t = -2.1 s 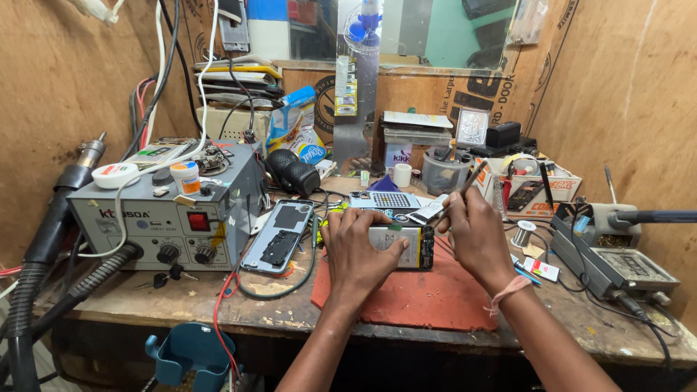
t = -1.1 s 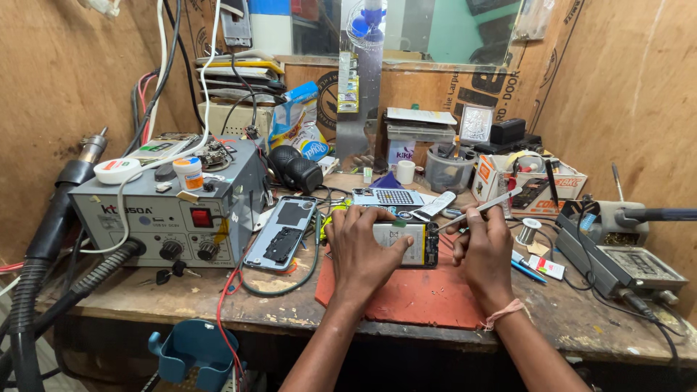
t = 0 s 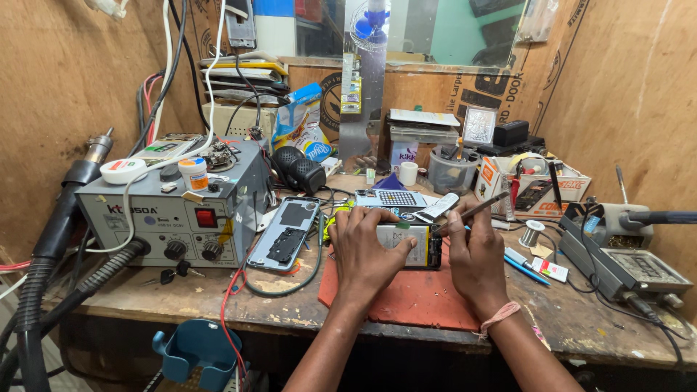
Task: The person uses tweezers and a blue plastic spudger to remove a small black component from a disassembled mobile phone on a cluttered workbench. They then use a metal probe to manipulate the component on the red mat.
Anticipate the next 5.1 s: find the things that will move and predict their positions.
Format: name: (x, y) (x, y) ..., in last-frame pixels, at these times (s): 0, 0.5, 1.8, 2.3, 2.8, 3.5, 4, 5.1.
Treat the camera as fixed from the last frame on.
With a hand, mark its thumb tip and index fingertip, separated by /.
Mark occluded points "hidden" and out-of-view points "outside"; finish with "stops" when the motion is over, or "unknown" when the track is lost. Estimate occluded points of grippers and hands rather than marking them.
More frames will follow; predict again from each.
disassembled mobile phone: (394, 245) (394, 244) (394, 246) (401, 242) (397, 239) (387, 251) (379, 260) (367, 277)
metal tweezers: (475, 211) (475, 206) (504, 214) (496, 216) hidden hidden hidden hidden
small black circuit board: (436, 247) (436, 247) (444, 286) (444, 286) (444, 286) (444, 286) hidden (398, 271)
left hand: (413, 243)/(395, 224) (413, 242)/(394, 223) (415, 243)/(396, 224) (420, 240)/(400, 218) (416, 239)/(393, 217) (383, 235)/(376, 228) (384, 250)/(370, 240) (395, 269)/(396, 255)
right hand: (455, 214)/(456, 212) (457, 210)/(455, 211) (493, 209)/(477, 223) (471, 215)/(471, 235) (460, 240)/(460, 233) (433, 253)/(443, 263) (425, 284)/(438, 283) (408, 270)/(405, 265)

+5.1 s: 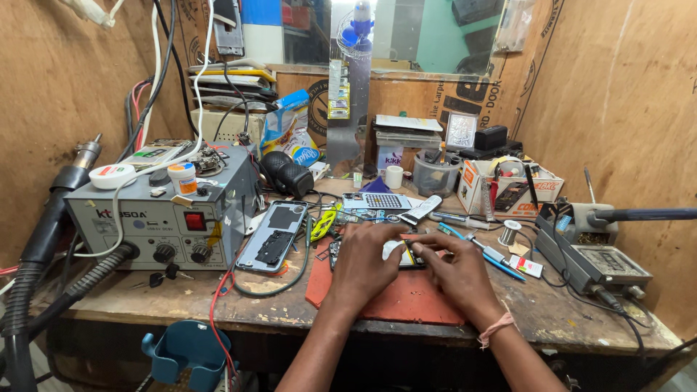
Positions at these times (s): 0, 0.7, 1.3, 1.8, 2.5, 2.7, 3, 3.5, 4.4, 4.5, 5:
small black circuit board: (411, 245) hidden hidden hidden (386, 253) (394, 253) (399, 247) (396, 252) (395, 252) (394, 255) (394, 259)
blue plastic brush tool: (482, 252) (482, 252) (442, 250) (430, 257) (442, 238) (442, 250) (446, 254) (444, 254) (443, 256) (440, 260) (434, 268)
left hand: (403, 247)/(404, 231) (387, 249)/(388, 244) (385, 268)/(384, 258) (380, 270)/(381, 264) (390, 257)/(396, 244) (396, 259)/(399, 248) (396, 250)/(403, 242) (392, 255)/(401, 250) stops
right hand: (418, 249)/(414, 244) (489, 233)/(482, 233) (443, 264)/(451, 250) (448, 267)/(452, 260) (441, 239)/(453, 246) (432, 247)/(449, 256) (426, 250)/(453, 262) (425, 252)/(451, 261) (425, 253)/(449, 264) (419, 258)/(443, 265) (414, 266)/(438, 269)

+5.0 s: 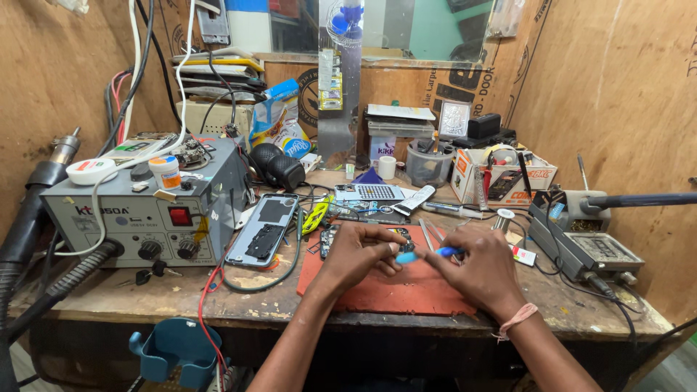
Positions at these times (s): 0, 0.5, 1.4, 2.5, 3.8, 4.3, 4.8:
small black circuit board: (399, 243) (408, 244) (398, 234) (395, 245) (391, 251) stops
blue plastic brush tool: (445, 253) (450, 240) (449, 245) (441, 250) (432, 251) (427, 258) (428, 258)
left hand: (394, 244)/(404, 240) (398, 245)/(406, 234) (394, 237)/(397, 228) (395, 247)/(399, 243) (390, 256)/(392, 244) stops
right hand: (421, 252)/(447, 254) (423, 250)/(445, 253) (422, 246)/(450, 254) (415, 252)/(439, 260) (409, 256)/(432, 255) (402, 263)/(428, 261) (404, 260)/(431, 262)

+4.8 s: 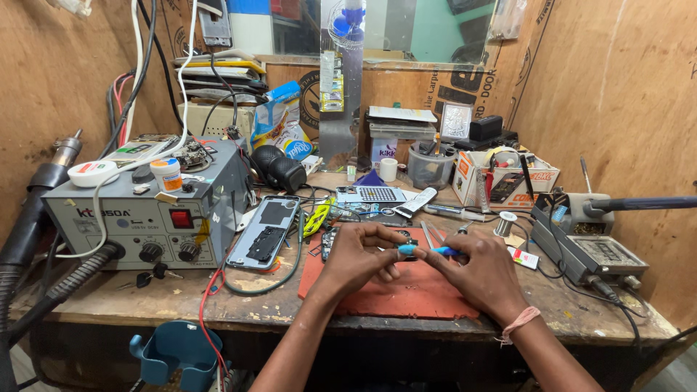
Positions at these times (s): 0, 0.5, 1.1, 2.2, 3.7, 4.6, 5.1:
blue plastic brush tool: (444, 252) (446, 249) (447, 250) (463, 243) (456, 253) stops
left hand: (400, 252)/(402, 242) (399, 246)/(399, 237) (405, 263)/(410, 250) (401, 247)/(407, 237) (400, 241)/(405, 243) (398, 240)/(398, 227) (398, 243)/(404, 235)
right hand: (419, 255)/(447, 256) (423, 249)/(453, 258) (425, 265)/(427, 254) (436, 238)/(465, 264) (429, 252)/(453, 260) (428, 248)/(450, 263) (425, 254)/(455, 265)

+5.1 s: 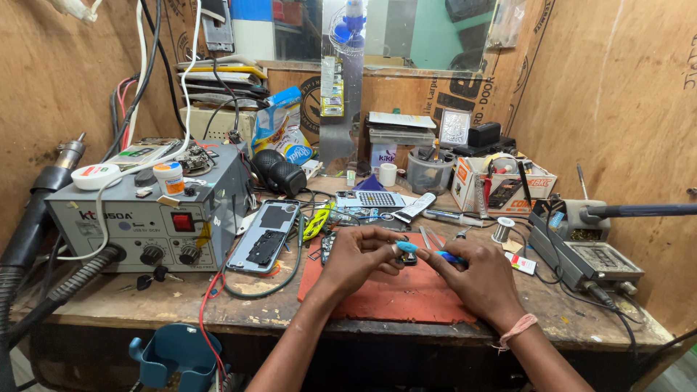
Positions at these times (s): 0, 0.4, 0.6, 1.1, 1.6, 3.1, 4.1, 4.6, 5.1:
blue plastic brush tool: (446, 256) (455, 250) (439, 259) (451, 251) (452, 250) (458, 253) (458, 253) (466, 254) (452, 255)
left hand: (394, 246)/(400, 238) (390, 242)/(395, 236) (391, 249)/(397, 240) (389, 246)/(394, 239) (387, 261)/(388, 260) (403, 286)/(390, 245) (398, 281)/(390, 234) stops
right hand: (421, 257)/(450, 268) (428, 250)/(450, 265) (414, 260)/(437, 267) (424, 250)/(447, 266) (429, 242)/(451, 257) (434, 241)/(454, 261) (427, 246)/(455, 254) (433, 248)/(462, 259) (427, 250)/(448, 257)

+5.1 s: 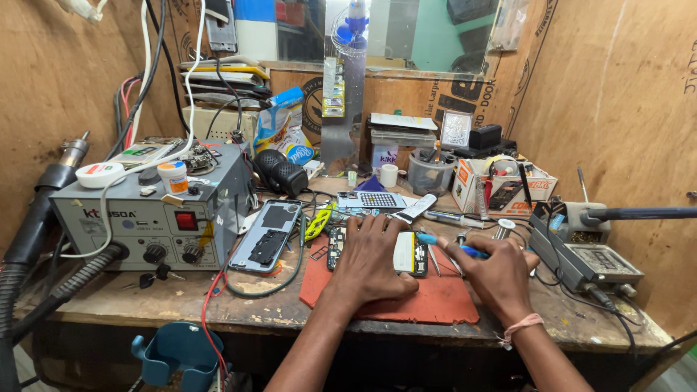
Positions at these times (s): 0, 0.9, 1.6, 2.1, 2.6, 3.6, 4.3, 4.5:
disassembled mobile phone: (378, 252) (375, 254) (370, 258) (366, 262) (362, 264) (363, 267) (355, 271) (353, 273)
blue plastic brush tool: (467, 250) (469, 255) (455, 259) (446, 262) (443, 264) (453, 262) (435, 268) (431, 270)
left hand: (406, 280)/(402, 228) (402, 282)/(399, 231) (395, 284)/(393, 235) (389, 285)/(387, 239) (386, 288)/(385, 243) (385, 273)/(385, 247) (375, 276)/(370, 255) (366, 267)/(366, 257)
right hand: (442, 244)/(462, 253) (446, 248)/(465, 273) (434, 252)/(454, 284) (420, 257)/(439, 270) (418, 259)/(435, 271) (433, 249)/(445, 273) (414, 260)/(431, 276) (410, 259)/(427, 276)

